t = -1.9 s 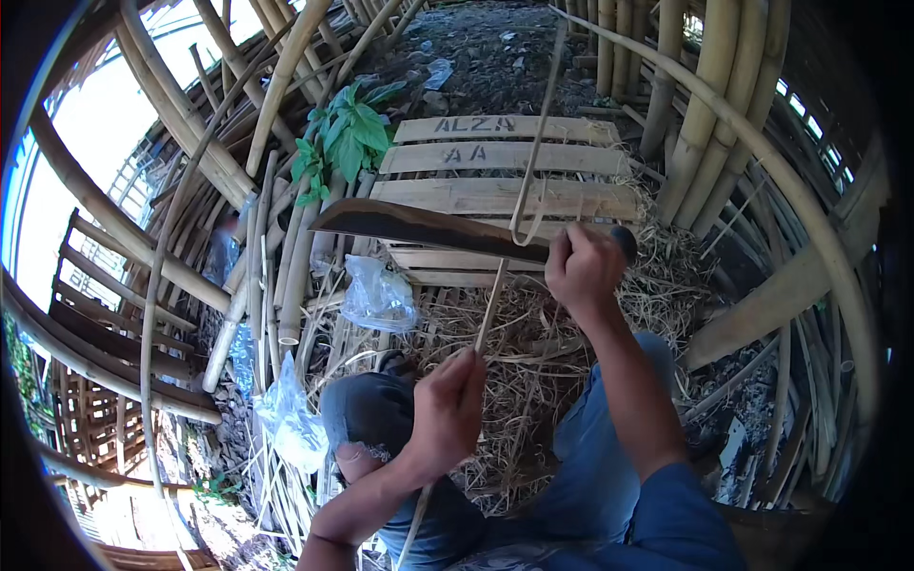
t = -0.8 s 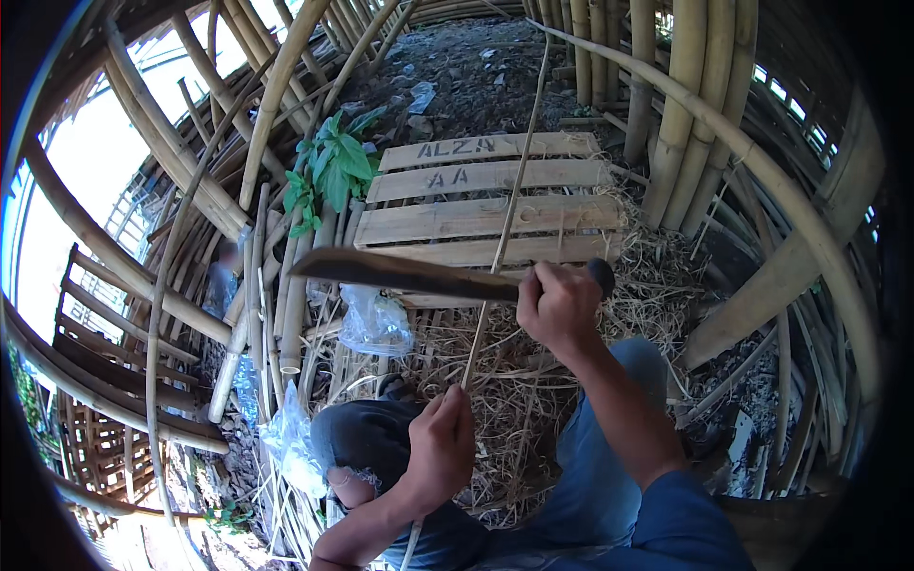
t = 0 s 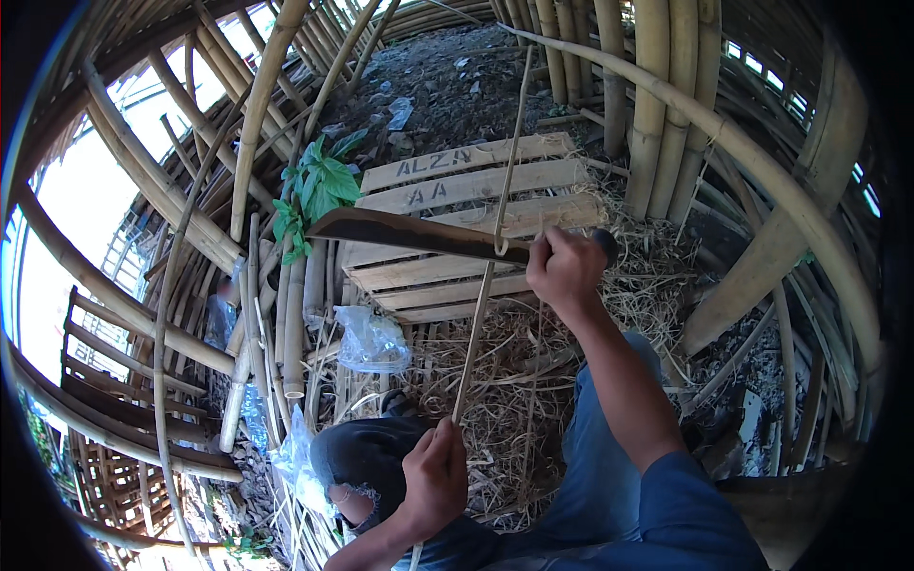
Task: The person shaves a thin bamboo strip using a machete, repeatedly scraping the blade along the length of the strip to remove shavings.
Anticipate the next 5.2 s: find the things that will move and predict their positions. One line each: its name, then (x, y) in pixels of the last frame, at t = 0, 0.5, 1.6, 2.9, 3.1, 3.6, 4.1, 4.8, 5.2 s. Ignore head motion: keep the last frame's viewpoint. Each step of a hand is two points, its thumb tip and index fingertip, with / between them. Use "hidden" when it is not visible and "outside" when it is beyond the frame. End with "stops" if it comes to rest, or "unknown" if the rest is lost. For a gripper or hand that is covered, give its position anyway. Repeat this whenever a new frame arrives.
machete with dark handle: (460, 241) (454, 263) (515, 192) (548, 177) (616, 175) (546, 170) (481, 195) (555, 185) (427, 248)
thin bamboo strip: (480, 314) (482, 324) (490, 341) (501, 362) (402, 353) (401, 328) (449, 300) (519, 316) (455, 316)
left hand: (458, 437)/(458, 435) (448, 469)/(451, 468) (409, 541)/(408, 525) (360, 544)/(360, 535) (350, 546)/(352, 535) (396, 427)/(418, 416) (442, 336)/(468, 329) (492, 424)/(510, 432) (452, 387)/(476, 376)
right hand: (541, 239)/(547, 252) (532, 259)/(537, 272) (594, 215)/(592, 232) (623, 211)/(618, 219) (628, 208)/(628, 228) (541, 240)/(553, 251) (485, 272)/(502, 283) (523, 232)/(539, 252) (530, 251)/(530, 282)

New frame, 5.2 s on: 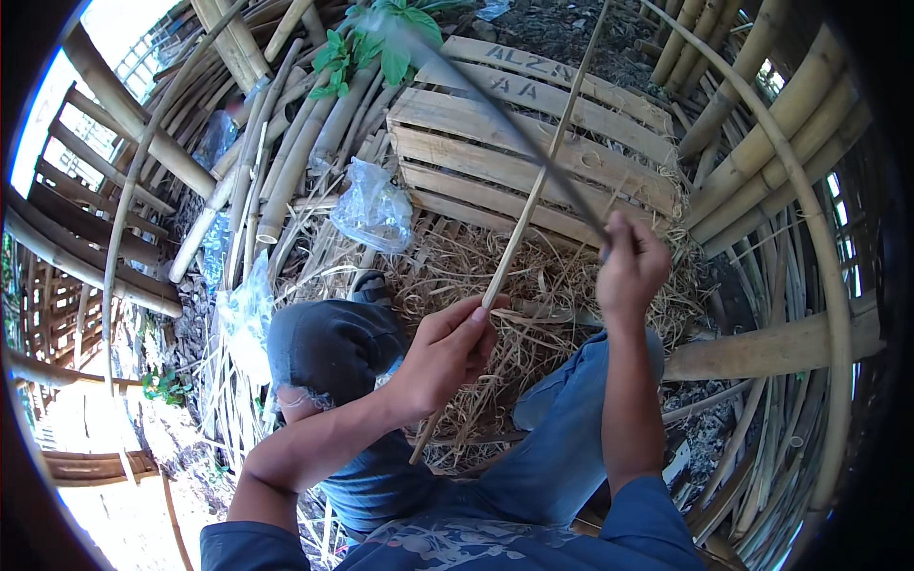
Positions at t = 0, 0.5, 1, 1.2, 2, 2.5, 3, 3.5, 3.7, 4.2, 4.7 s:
machete with dark handle: (521, 140) (422, 278) (424, 272) (473, 203) (494, 203) (551, 177) (469, 246) (477, 255) (539, 184) (553, 166) (564, 164)
thin bamboo strip: (521, 228) (508, 223) (516, 223) (535, 212) (547, 252) (576, 259) (533, 224) (550, 229) (540, 239) (550, 241) (558, 264)
left hand: (484, 308)/(509, 305) (486, 296)/(501, 306) (489, 304)/(506, 286) (498, 320)/(512, 298) (493, 363)/(511, 348) (469, 423)/(483, 403) (458, 380)/(471, 360) (457, 403)/(471, 379) (444, 432)/(454, 407) (426, 450)/(437, 421) (421, 469)/(432, 443)
right hand: (631, 207)/(608, 235) (539, 267)/(546, 263) (544, 261)/(547, 262) (583, 232)/(587, 237) (592, 225)/(596, 230) (638, 215)/(638, 225) (573, 254)/(579, 261) (586, 260)/(590, 264) (632, 232)/(635, 241) (635, 228)/(637, 234) (645, 225)/(646, 233)

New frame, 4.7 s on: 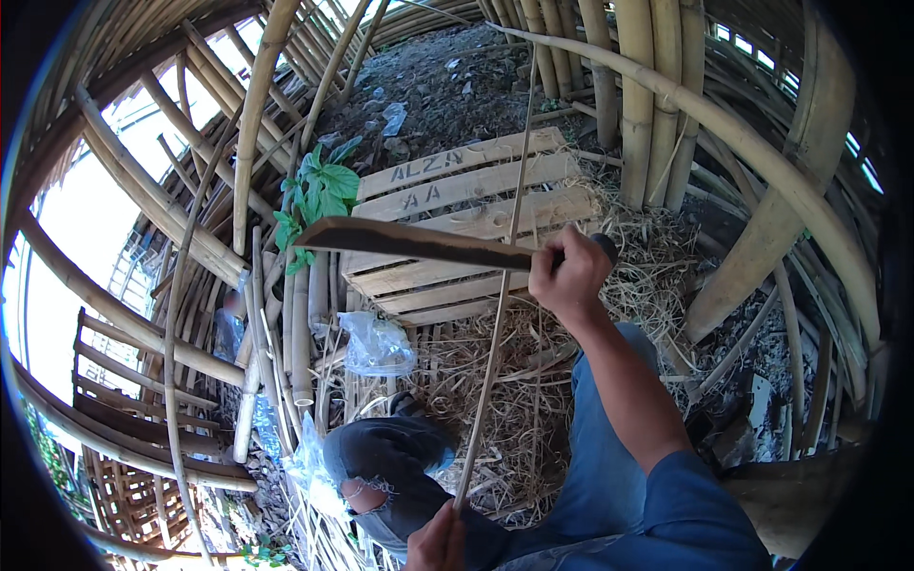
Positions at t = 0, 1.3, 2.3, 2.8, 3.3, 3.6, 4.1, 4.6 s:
machete with dark handle: (457, 248) (420, 359) (455, 260) (449, 263) (448, 272) (476, 220) (457, 268) (491, 213)
thin bamboo strip: (500, 321) (460, 306) (489, 334) (472, 324) (466, 338) (460, 344) (480, 350) (477, 353)
left hand: (466, 524)/(466, 501) (449, 476)/(442, 453) (443, 524)/(439, 495) (448, 530)/(447, 503) (423, 542)/(415, 522) (418, 558)/(414, 544) (412, 554)/(409, 543) (409, 555)/(408, 546)
right hand: (548, 249)/(553, 254) (499, 309)/(505, 313) (551, 251)/(555, 257) (532, 259)/(541, 267) (536, 258)/(545, 268) (560, 229)/(565, 239) (541, 249)/(548, 258) (574, 217)/(579, 222)

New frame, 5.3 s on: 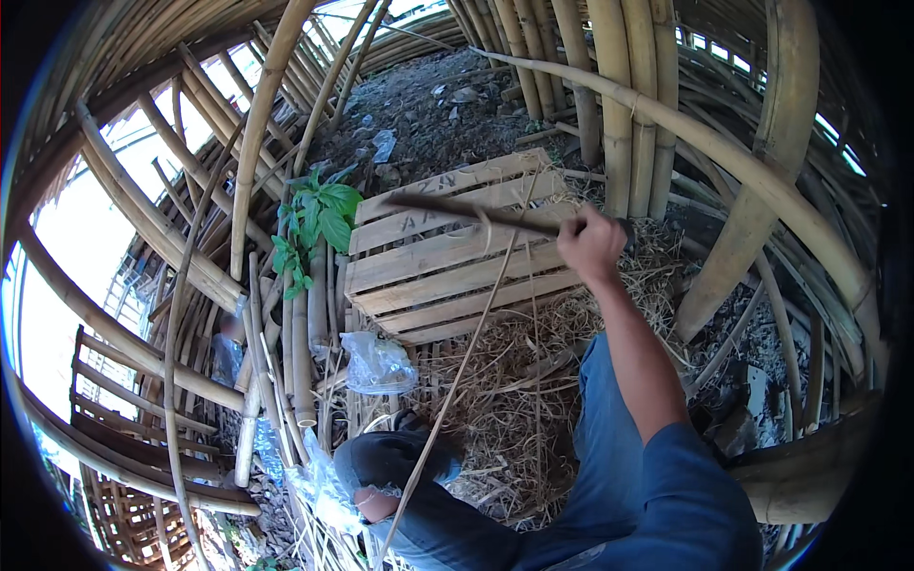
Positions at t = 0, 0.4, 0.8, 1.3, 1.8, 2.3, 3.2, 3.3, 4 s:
machete with dark handle: (497, 217) (555, 188) (533, 212) (592, 219) (539, 127) (490, 236) (493, 239) (463, 259) (541, 196)
thin bamboo strip: (468, 357) (417, 353) (233, 361) (347, 292) (447, 283) (505, 315) (514, 326) (490, 331) (433, 306)
left hand: (366, 566)/(377, 566) outside (345, 537)/(342, 518) (364, 343)/(381, 323) (458, 392)/(488, 384) (476, 378)/(519, 366) (466, 374)/(466, 335) (445, 335)/(430, 292) (349, 409)/(342, 417)
right hand: (571, 218)/(577, 223) (583, 215)/(580, 231) (537, 264)/(565, 256) (627, 191)/(620, 185) (545, 196)/(557, 208) (493, 297)/(510, 305) (493, 308)/(506, 307) (483, 331)/(496, 328) (537, 248)/(544, 252)

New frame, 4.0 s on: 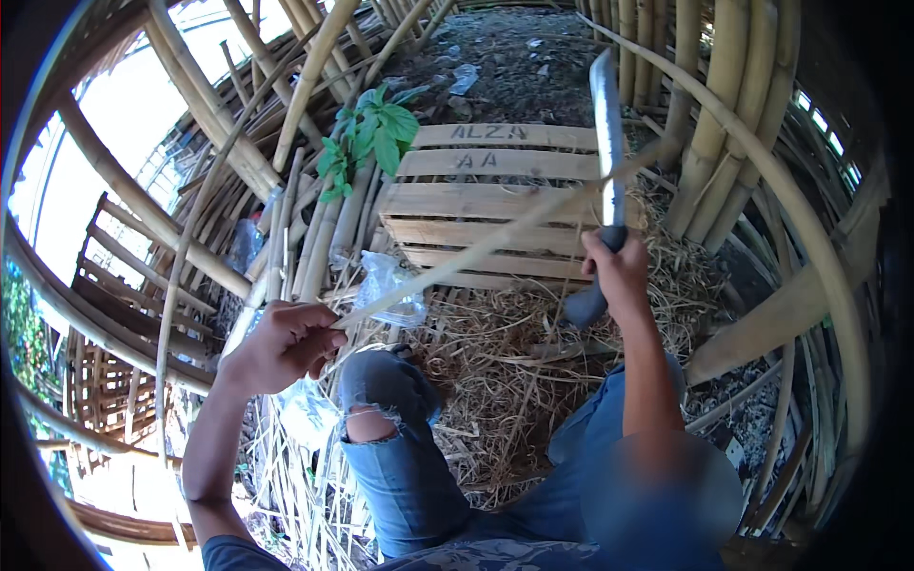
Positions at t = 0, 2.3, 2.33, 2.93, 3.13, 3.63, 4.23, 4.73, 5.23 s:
machete with dark handle: (611, 183) (490, 220) (483, 235) (504, 192) (465, 247) (476, 226) (465, 247) (474, 234) (473, 242)
thin bamboo strip: (464, 257) (491, 311) (490, 312) (501, 319) (488, 317) (482, 321) (476, 315) (473, 316) (482, 316)
left hand: (342, 337)/(334, 342) (468, 362)/(470, 394) (467, 362)/(469, 394) (466, 383)/(462, 404) (464, 380)/(459, 400) (459, 379)/(454, 400) (451, 377)/(451, 404) (451, 376)/(453, 404) (458, 385)/(457, 406)
right hand: (589, 233)/(595, 240) (555, 269)/(567, 265) (553, 274)/(564, 270) (562, 262)/(572, 261) (552, 277)/(558, 276) (546, 277)/(551, 276) (541, 282)/(553, 275) (546, 279)/(557, 273) (559, 276)/(567, 271)

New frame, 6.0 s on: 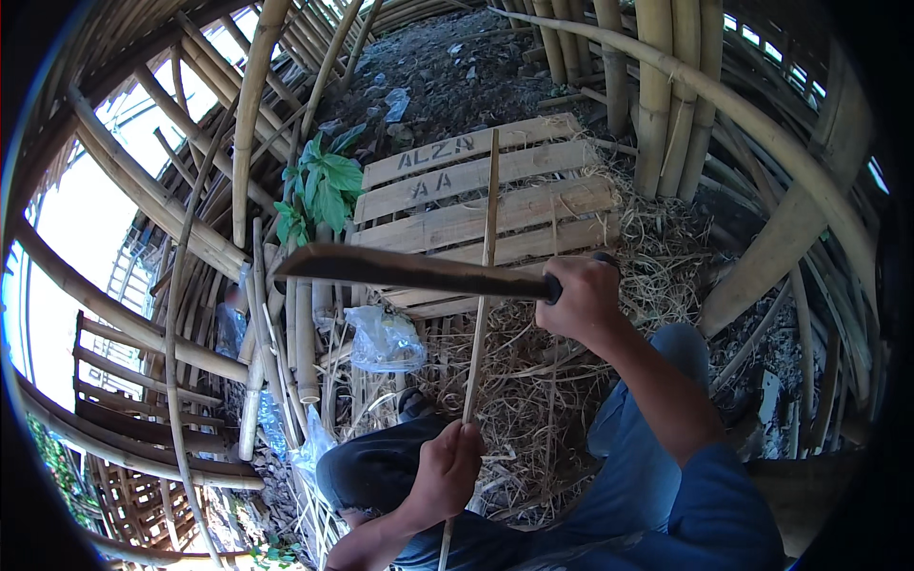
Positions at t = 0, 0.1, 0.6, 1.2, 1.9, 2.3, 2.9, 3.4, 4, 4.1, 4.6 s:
machete with dark handle: (450, 276) (460, 264) (460, 266) (472, 236) (466, 257) (460, 241) (471, 216) (508, 163) (579, 124) (530, 152) (468, 252)
thin bamboo strip: (478, 345) (482, 353) (477, 349) (479, 352) (478, 345) (479, 339) (495, 344) (514, 340) (524, 344) (500, 341) (501, 339)
left hand: (471, 427)/(481, 453) (475, 429)/(483, 455) (472, 425)/(464, 439) (470, 430)/(460, 440) (466, 423)/(459, 435) (465, 415)/(478, 427) (482, 422)/(492, 443) (492, 445)/(499, 463) (492, 430)/(509, 448) (483, 423)/(507, 439) (480, 422)/(509, 456)
right hand: (551, 279)/(560, 280) (556, 270)/(563, 271) (544, 292)/(554, 277) (551, 276)/(559, 269) (548, 285)/(555, 275) (520, 282)/(542, 283) (543, 248)/(553, 244) (584, 221)/(590, 225) (607, 213)/(611, 223) (593, 227)/(600, 237) (557, 258)/(568, 244)

